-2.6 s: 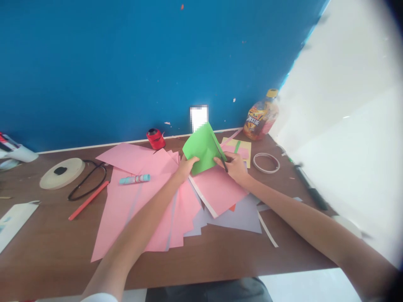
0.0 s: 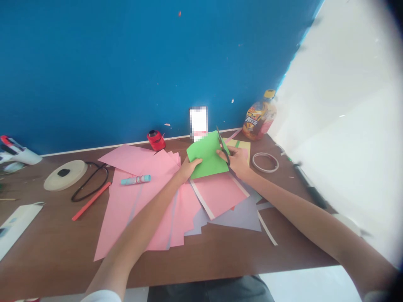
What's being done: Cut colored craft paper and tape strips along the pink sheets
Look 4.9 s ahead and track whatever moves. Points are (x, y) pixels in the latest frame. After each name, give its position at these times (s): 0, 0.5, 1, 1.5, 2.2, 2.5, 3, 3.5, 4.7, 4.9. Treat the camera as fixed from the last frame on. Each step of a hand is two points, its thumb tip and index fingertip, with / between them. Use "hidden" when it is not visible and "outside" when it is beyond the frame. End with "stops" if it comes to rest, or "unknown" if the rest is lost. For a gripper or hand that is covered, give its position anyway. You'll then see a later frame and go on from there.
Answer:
green paper sheet: (207, 156) (171, 140) (168, 142) (176, 143) (162, 149) (151, 152) (159, 162) stops
black-handled scissors: (225, 151) (225, 147) (219, 149) (240, 141) (232, 143) (226, 151) (238, 137) (236, 138) (235, 138) (227, 144)
lavender paper sheet: (241, 216) (241, 216) (241, 216) (241, 216) (241, 216) (241, 216) (241, 216) (245, 208) (211, 161) (210, 161)
long white strip: (268, 228) (268, 228) (268, 228) (268, 228) (268, 228) (268, 228) (268, 228) (281, 242) (280, 266) (280, 266)
wide lavender paper strip: (264, 206) (264, 206) (264, 206) (264, 206) (264, 206) (264, 206) (264, 206) (279, 213) (282, 232) (282, 232)
green paper strip: (225, 148) (229, 149) (223, 152) hidden hidden hidden (233, 158) (233, 158) hidden hidden
left hand: (202, 159)/(201, 154) (170, 139)/(185, 141) (193, 147)/(176, 135) (192, 150)/(185, 138) (179, 152)/(170, 136) (171, 148)/(161, 134) (218, 171)/(223, 170) (271, 266)/(258, 229) (194, 147)/(192, 153) (193, 147)/(192, 151)
right hand: (216, 152)/(224, 157) (218, 149)/(220, 152) (214, 156)/(214, 155) (235, 136)/(237, 140) (222, 149)/(224, 141) (220, 158)/(219, 148) (230, 142)/(232, 136) (230, 143)/(231, 138) (227, 143)/(225, 141) (222, 154)/(221, 143)

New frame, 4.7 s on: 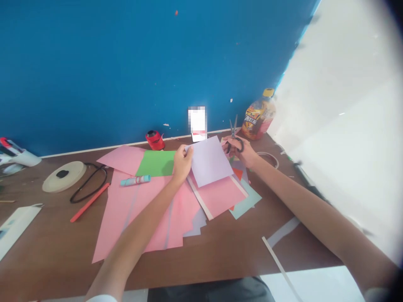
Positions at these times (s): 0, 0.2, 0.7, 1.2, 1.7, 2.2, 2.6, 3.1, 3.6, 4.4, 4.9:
black-handled scissors: (234, 138) (226, 144) (230, 139) (220, 155) stops
lavender paper sheet: (210, 161) (209, 161) (206, 148) (188, 141) stops
green paper strip: hidden hidden (231, 157) (249, 153) stops
left hand: (193, 147)/(191, 153) (191, 147)/(191, 151) (203, 155)/(202, 154) (189, 149)/(188, 146) (189, 148)/(188, 147) (192, 148)/(189, 146) stops
right hand: (226, 143)/(224, 141) (220, 154)/(220, 143) (221, 147)/(223, 141) (214, 160)/(216, 154) (213, 161)/(214, 155) stops

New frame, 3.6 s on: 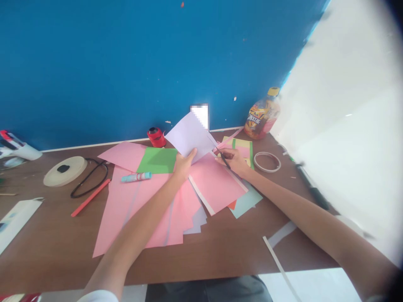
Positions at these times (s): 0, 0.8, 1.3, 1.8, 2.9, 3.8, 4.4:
lavender paper sheet: (190, 138) (190, 138) (190, 137) (190, 137) (196, 140) stops
left hand: (196, 149)/(192, 144) (196, 149)/(192, 145) (195, 148)/(192, 146) (195, 148)/(191, 146) (199, 151)/(197, 148) stops

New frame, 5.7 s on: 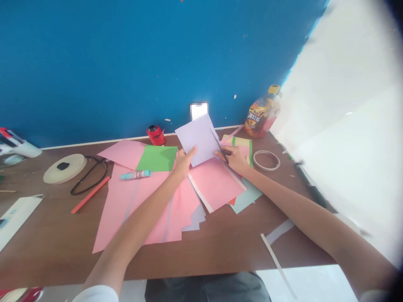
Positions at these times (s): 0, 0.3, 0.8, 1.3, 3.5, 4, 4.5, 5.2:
black-handled scissors: (222, 150) (221, 150) (223, 150) (224, 150) (226, 147) (226, 147) (225, 147) (240, 135)
lavender paper sheet: (198, 140) (198, 141) (200, 143) (202, 143) (208, 147) (207, 147) (205, 146) (187, 137)
left hand: (198, 147)/(197, 144) (197, 148)/(198, 147) (199, 149)/(200, 148) (200, 150)/(201, 149) (205, 152)/(202, 160) unknown
right hand: (215, 154)/(223, 158) (214, 154)/(217, 156) (215, 154)/(218, 155) (215, 154)/(218, 154) (217, 150)/(219, 148) (217, 150)/(222, 151) (217, 150)/(220, 149) (231, 136)/(233, 138)

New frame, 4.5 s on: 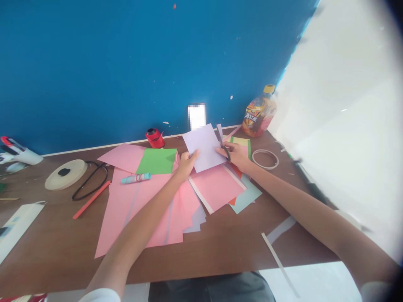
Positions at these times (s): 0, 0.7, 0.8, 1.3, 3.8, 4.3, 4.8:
black-handled scissors: (224, 148) (238, 135) (239, 136) (222, 147) stops
lavender paper sheet: (204, 148) (186, 139) (184, 139) (188, 138) stops
left hand: (200, 151)/(200, 155) (190, 145)/(189, 142) stops
right hand: (216, 151)/(218, 150) (229, 137)/(230, 138) (230, 137)/(232, 138) (216, 153)/(217, 149) (215, 158)/(216, 154) stops

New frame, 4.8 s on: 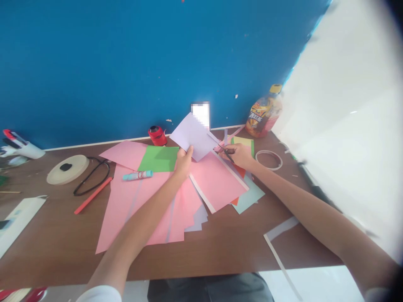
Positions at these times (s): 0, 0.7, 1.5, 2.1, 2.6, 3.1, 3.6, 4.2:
lavender paper sheet: (193, 137) (195, 138) (197, 139) (200, 141) (202, 141) stops
left hand: (193, 145)/(192, 144) (195, 147)/(194, 146) (198, 148)/(197, 145) (200, 150)/(200, 146) (202, 150)/(201, 148) (203, 152)/(203, 153) stops
right hand: (218, 156)/(218, 154) (218, 158)/(218, 155) (218, 156)/(218, 154) (217, 157)/(220, 157) (218, 155)/(221, 156) (217, 154)/(219, 153) (217, 155)/(221, 155) (218, 156)/(226, 156)

